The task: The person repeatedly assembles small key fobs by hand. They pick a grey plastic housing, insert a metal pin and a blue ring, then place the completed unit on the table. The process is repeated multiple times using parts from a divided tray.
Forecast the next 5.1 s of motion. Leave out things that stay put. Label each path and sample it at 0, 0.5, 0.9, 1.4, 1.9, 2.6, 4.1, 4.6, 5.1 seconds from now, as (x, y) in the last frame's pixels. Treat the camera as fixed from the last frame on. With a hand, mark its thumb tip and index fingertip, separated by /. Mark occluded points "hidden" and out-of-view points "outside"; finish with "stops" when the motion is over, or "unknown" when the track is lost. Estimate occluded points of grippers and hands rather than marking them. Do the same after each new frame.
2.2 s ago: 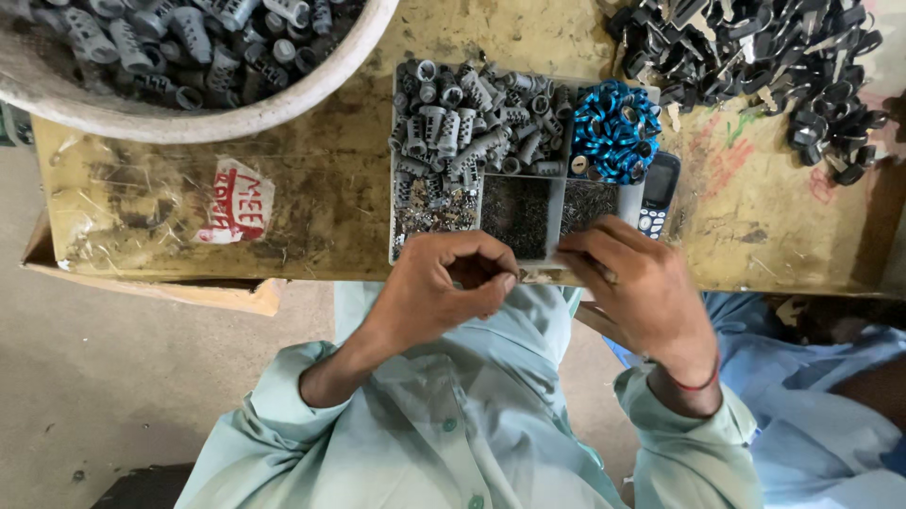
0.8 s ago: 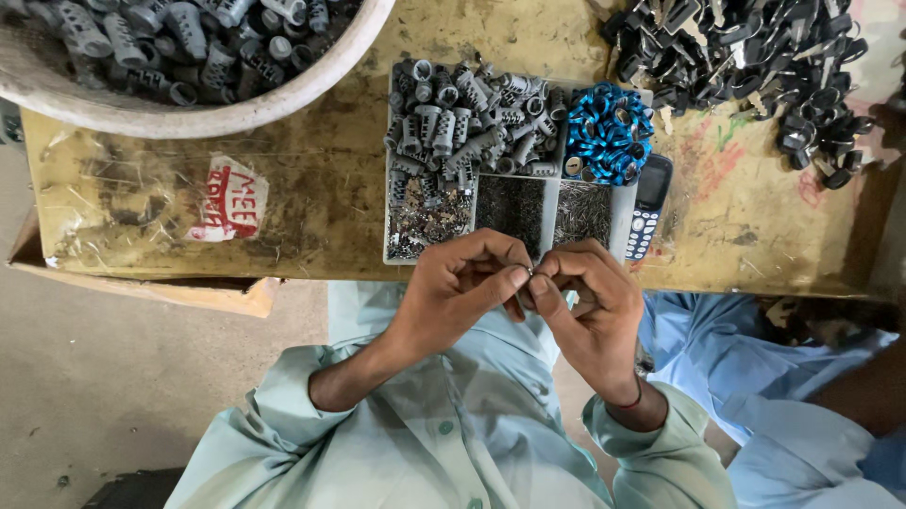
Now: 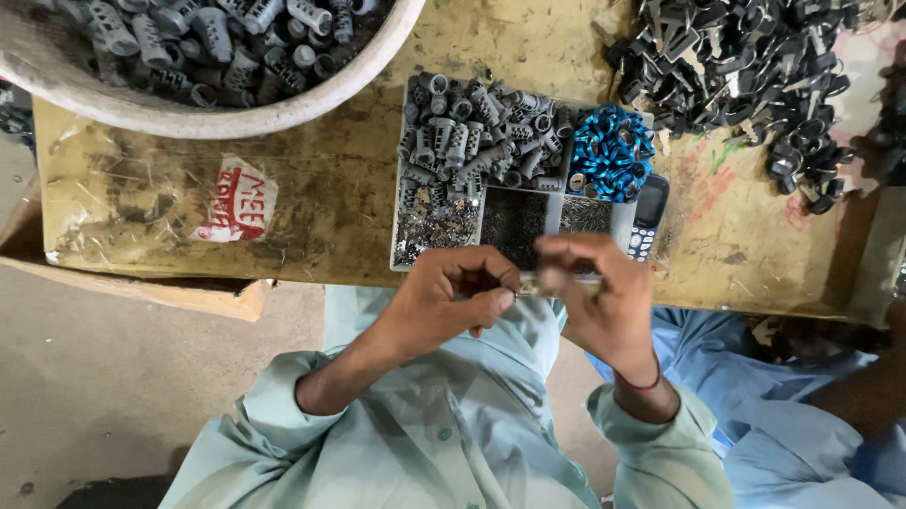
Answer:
grey slotted cylinder housing: hidden (552, 236) (539, 279) (533, 281) (527, 291) (528, 287) hidden hidden (485, 252)
blue metal ring cap: hidden hidden hidden hidden hidden (624, 234) (530, 298) (526, 299) (511, 253)
left hand: (507, 300)/(512, 296) (508, 278)/(511, 277) (516, 289)/(508, 287) (515, 285)/(507, 278) (519, 298)/(525, 282) (520, 290)/(519, 284) (495, 326)/(509, 308) (518, 308)/(530, 282) (503, 265)/(515, 241)
right hand: (539, 274)/(548, 248) (543, 249)/(550, 219) (550, 273)/(545, 254) (551, 297)/(541, 273) (594, 169)/(610, 154) (624, 247)/(633, 252) (545, 298)/(545, 284) (592, 295)/(589, 306) (737, 155)/(749, 149)

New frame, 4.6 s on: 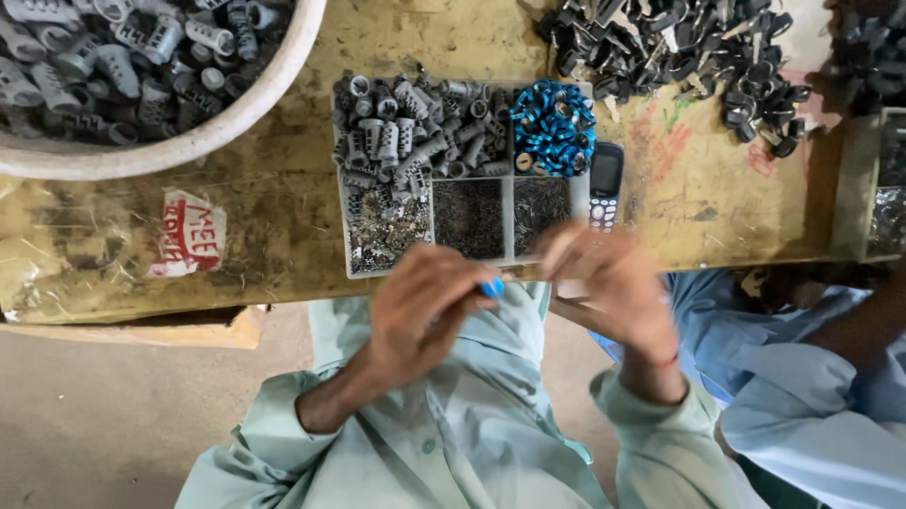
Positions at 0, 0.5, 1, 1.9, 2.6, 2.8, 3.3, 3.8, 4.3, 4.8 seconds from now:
grey slotted cylinder housing: hidden (450, 246) (462, 241) hidden (619, 185) stops
blue metal ring cap: (491, 287) (472, 244) (481, 248) (501, 297) (627, 194) stops
black-headed keys on ring: hidden (695, 107) (710, 120) (518, 288) (632, 211) stops
left hand: (486, 297)/(489, 269) (467, 257)/(472, 231) (477, 258)/(480, 235) (492, 317)/(503, 282) (392, 276)/(394, 258) (402, 264)/(393, 259) (399, 271)/(409, 254) (407, 270)/(405, 254) (467, 274)/(474, 257) (468, 276)/(470, 250)
right hand: (560, 273)/(558, 284) (691, 110)/(701, 103) (715, 132)/(726, 108) (529, 296)/(527, 267) (513, 253)/(512, 238) (482, 252)/(480, 233) (500, 240)/(506, 244) (497, 237)/(500, 241) (506, 259)/(492, 271) (493, 267)/(492, 262)

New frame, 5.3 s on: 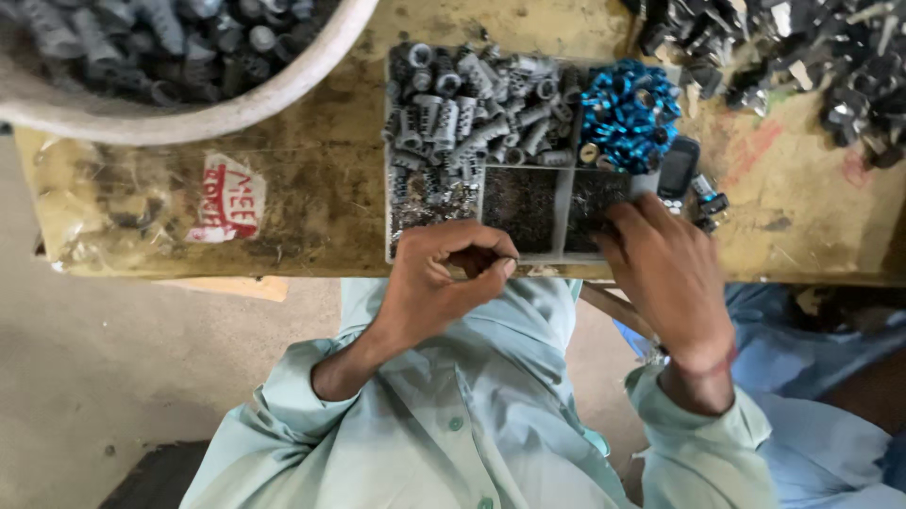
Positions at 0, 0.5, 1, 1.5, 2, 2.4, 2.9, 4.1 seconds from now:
grey slotted cylinder housing: hidden hidden hidden hidden (533, 255) (541, 281) (527, 275) (528, 283)
left hand: (506, 267)/(509, 255) (525, 281)/(529, 270) (524, 297)/(529, 285) (511, 294)/(516, 293) (513, 277)/(517, 277) (523, 290)/(509, 290) (517, 278)/(507, 273) (508, 307)/(522, 291)
right hand: (595, 232)/(604, 227) (552, 285)/(562, 274) (540, 298)/(556, 285) (562, 225)/(569, 203) (537, 255)/(550, 223) (551, 276)/(537, 255) (559, 286)/(529, 259) (548, 286)/(556, 262)

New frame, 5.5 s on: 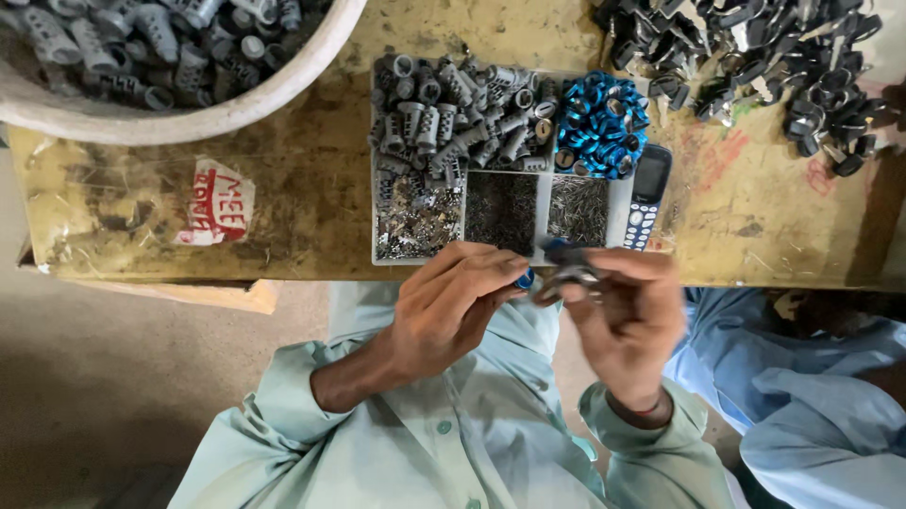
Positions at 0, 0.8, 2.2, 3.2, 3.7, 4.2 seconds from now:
grey slotted cylinder housing: (549, 243) (527, 236) hidden hidden hidden hidden
black-headed keys on ring: (569, 276) (545, 261) hidden hidden hidden hidden
left hand: (517, 285)/(515, 264) (513, 289)/(509, 264) (450, 245)/(450, 227) (496, 245)/(501, 231) (502, 245)/(508, 227) (503, 257)/(513, 235)
right hand: (562, 289)/(596, 258) (530, 303)/(559, 269) (520, 220)/(517, 207) (532, 239)/(530, 240) (533, 238)/(524, 242) (530, 247)/(517, 257)

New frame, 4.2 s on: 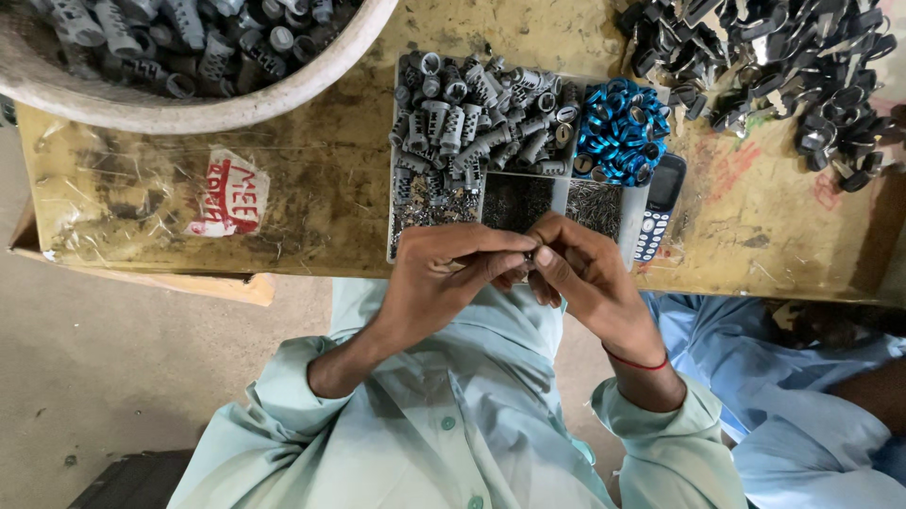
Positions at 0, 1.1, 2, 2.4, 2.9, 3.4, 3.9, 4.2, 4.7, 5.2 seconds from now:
grey slotted cylinder housing: hidden hidden hidden hidden hidden hidden hidden (539, 248) (540, 270) (528, 264)
left hand: (515, 259)/(527, 239) (502, 257)/(510, 242) (516, 272)/(522, 255) (517, 262)/(522, 253) (521, 270)/(530, 268) (516, 283)/(520, 272) (513, 273)/(517, 270) (515, 268)/(523, 267) (520, 277)/(512, 276) (532, 281)/(530, 254)
right hand: (542, 251)/(528, 260) (526, 266)/(529, 258) (543, 260)/(534, 242) (599, 237)/(605, 231) (540, 283)/(554, 276) (533, 290)/(538, 284) (573, 178)/(534, 147) (556, 249)/(540, 225) (560, 269)/(540, 252) (528, 282)/(545, 251)

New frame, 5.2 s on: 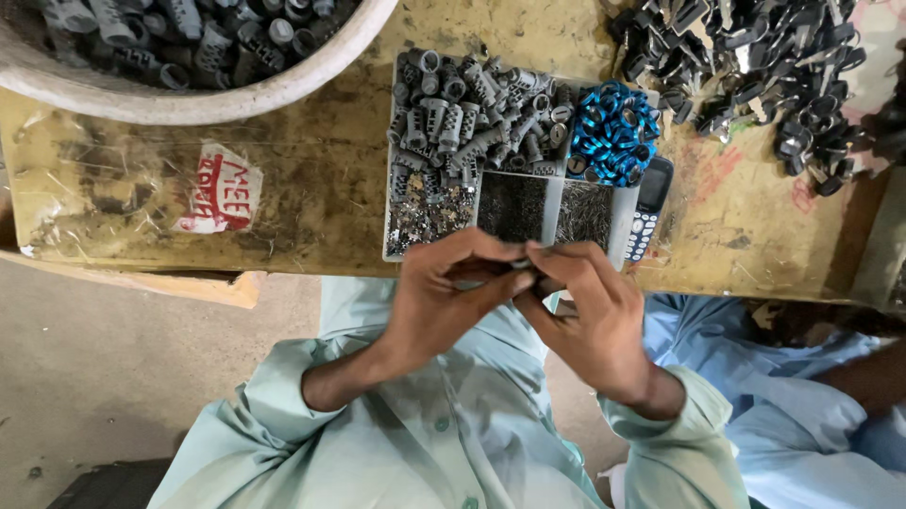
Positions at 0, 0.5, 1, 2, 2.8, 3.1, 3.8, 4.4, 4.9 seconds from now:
blue metal ring cap: hidden hidden (538, 268) (507, 245) (507, 258) (510, 265) (512, 270) (533, 280) (537, 326)
black-headed keys on ring: hidden hidden hidden hidden (757, 142) (746, 178) (737, 192) hidden hidden
black-headed key pair: hidden hidden hidden hidden hidden hidden (806, 180) (592, 277) (548, 318)
left hand: (525, 279)/(523, 253) (513, 279)/(511, 271) (505, 292)/(517, 276) (498, 253)/(506, 226) (490, 272)/(503, 244) (494, 278)/(505, 253) (492, 282)/(504, 256) (513, 294)/(527, 264) (520, 345)/(522, 324)
right hand: (520, 281)/(537, 251) (604, 150)/(614, 144) (555, 283)/(548, 257) (667, 138)/(667, 120) (738, 149)/(767, 138) (758, 187)/(767, 175) (814, 180)/(799, 184) (577, 269)/(571, 243) (552, 326)/(546, 270)

